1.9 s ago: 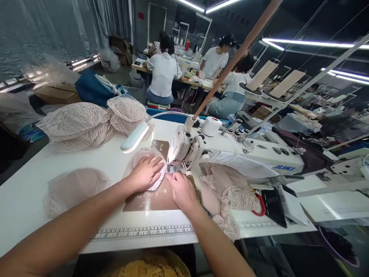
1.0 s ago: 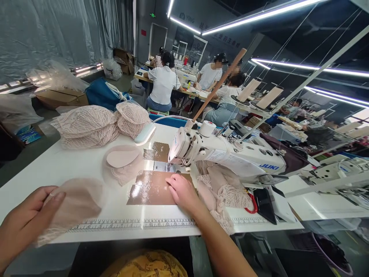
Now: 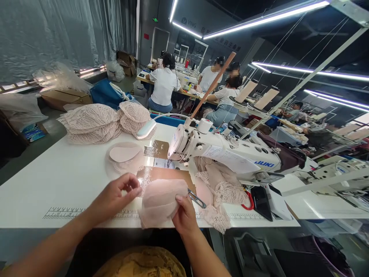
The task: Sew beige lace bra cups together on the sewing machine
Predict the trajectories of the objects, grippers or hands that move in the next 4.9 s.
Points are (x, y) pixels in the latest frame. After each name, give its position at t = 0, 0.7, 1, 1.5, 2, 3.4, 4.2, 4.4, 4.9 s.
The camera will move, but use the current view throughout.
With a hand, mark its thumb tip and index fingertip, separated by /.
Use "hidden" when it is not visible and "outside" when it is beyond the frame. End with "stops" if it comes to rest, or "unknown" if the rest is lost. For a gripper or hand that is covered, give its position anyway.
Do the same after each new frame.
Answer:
beige lace bra cup: (163, 202) (202, 198) (137, 225) (150, 200) (154, 200) (157, 209) (151, 205) (156, 203) (161, 195)
beige padded bra cup with mesh: (125, 159) (88, 170) (85, 172) stops
left hand: (140, 188)/(138, 186) (98, 192)/(99, 173) (134, 233)/(147, 215) (144, 194)/(144, 202) (134, 188)/(138, 186) (140, 195)/(148, 187) (138, 181)/(148, 180) (135, 182)/(150, 181) (145, 226)/(137, 230)
right hand: (175, 195)/(168, 192) (199, 213)/(197, 202) (144, 222)/(147, 221) (163, 201)/(161, 202) (167, 201)/(166, 200) (161, 198)/(158, 198) (164, 197)/(162, 201) (170, 194)/(166, 193) (179, 187)/(174, 185)

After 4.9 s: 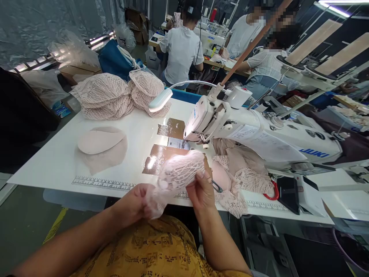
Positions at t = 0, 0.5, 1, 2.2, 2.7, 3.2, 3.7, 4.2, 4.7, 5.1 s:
beige lace bra cup: (176, 177) (155, 200) (157, 199) (171, 189) (157, 143) (163, 148) (167, 144) (166, 142) (167, 143) (164, 171)
left hand: (159, 205)/(151, 207) (158, 196)/(162, 186) (160, 190)/(163, 186) (174, 166)/(171, 172) (170, 147)/(168, 153) (183, 158)/(180, 162) (179, 150)/(182, 150) (178, 148)/(183, 145) (170, 152)/(176, 151) (172, 152)/(178, 149)
right hand: (197, 171)/(190, 168) (161, 197)/(160, 197) (164, 179)/(166, 187) (179, 163)/(179, 168) (196, 158)/(192, 159) (186, 160)/(180, 160) (189, 158)/(181, 151) (189, 159)/(180, 151) (190, 156)/(181, 152) (185, 161)/(178, 158)

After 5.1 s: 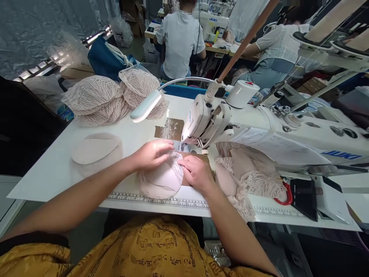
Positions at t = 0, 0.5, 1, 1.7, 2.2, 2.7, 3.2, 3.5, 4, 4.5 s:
beige lace bra cup: (161, 178) (162, 177) (164, 180) (166, 177) (163, 170) (161, 160) stops
left hand: (168, 158)/(175, 154) (167, 159)/(163, 153) (171, 164)/(175, 161) (175, 163)/(182, 153) (169, 159)/(179, 157) (169, 171)/(169, 170) (171, 166)/(167, 169) (169, 160)/(167, 164) (175, 172)/(178, 170) (175, 172)/(179, 169)
right hand: (184, 165)/(177, 162) (182, 165)/(178, 165) (182, 165)/(185, 171) (189, 162)/(182, 157) (188, 161)/(182, 158) (191, 167)/(185, 166) (181, 175)/(176, 170) (183, 177)/(176, 172) (184, 178)/(177, 174) (186, 178)/(179, 171)

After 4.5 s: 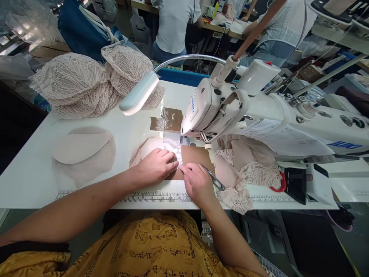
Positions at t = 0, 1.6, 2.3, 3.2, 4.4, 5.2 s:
beige lace bra cup: (156, 155) (159, 142) (157, 136) (161, 162) (162, 157) (163, 144)
left hand: (174, 167)/(178, 164) (170, 147)/(180, 143) (173, 144)/(181, 143) (175, 149)/(174, 146) (174, 152)/(181, 147) (172, 149)/(180, 146)
right hand: (187, 172)/(178, 166) (188, 158)/(180, 157) (188, 155)/(179, 145) stops

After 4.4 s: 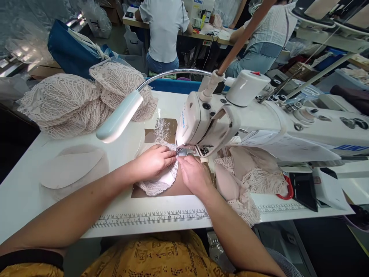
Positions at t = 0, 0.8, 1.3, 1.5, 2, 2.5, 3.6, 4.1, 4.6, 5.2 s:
beige lace bra cup: (158, 171) (159, 157) (158, 154) (157, 152) (156, 150) (156, 149) (157, 151) (156, 152) (153, 150) (153, 149)
left hand: (170, 165)/(177, 159) (168, 162)/(177, 158) (172, 162)/(178, 157) (171, 159)/(177, 154) (171, 172)/(175, 166) (171, 171)/(177, 164) (168, 172)/(166, 173) (170, 179)/(169, 177) (175, 168)/(178, 164) (174, 166)/(178, 159)
right hand: (184, 165)/(176, 157) (183, 165)/(176, 158) (183, 166)/(176, 159) (183, 165)/(175, 157) (184, 165)/(175, 159) (186, 167)/(176, 159) (176, 169)/(174, 171) (177, 175)/(174, 174) (179, 173)/(174, 171) (182, 170)/(175, 165)

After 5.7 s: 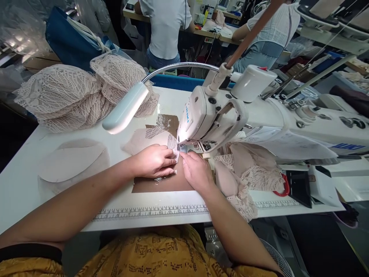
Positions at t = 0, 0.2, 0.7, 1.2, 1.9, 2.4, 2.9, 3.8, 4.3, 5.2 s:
beige lace bra cup: (152, 144) (152, 144) (151, 141) (150, 136) (140, 134) (138, 134) (134, 135) stops
beige padded bra cup with mesh: (73, 165) (73, 165) (73, 165) (73, 165) (73, 165) (73, 165) (73, 165) (72, 229) (160, 185) (165, 183)
left hand: (175, 172)/(176, 164) (175, 175)/(175, 168) (173, 162)/(177, 157) (170, 153)/(173, 147) (163, 145)/(165, 137) (163, 143)/(162, 135) (163, 144)/(159, 133) (65, 206)/(75, 182) (161, 168)/(156, 166) (169, 154)/(171, 154)
right hand: (186, 160)/(179, 153) (184, 164)/(176, 158) (184, 162)/(176, 155) (184, 162)/(176, 154) (184, 162)/(176, 156) (184, 163)/(176, 156) (184, 163)/(176, 157) (185, 164)/(176, 158) (174, 178)/(177, 184) (178, 166)/(175, 165)

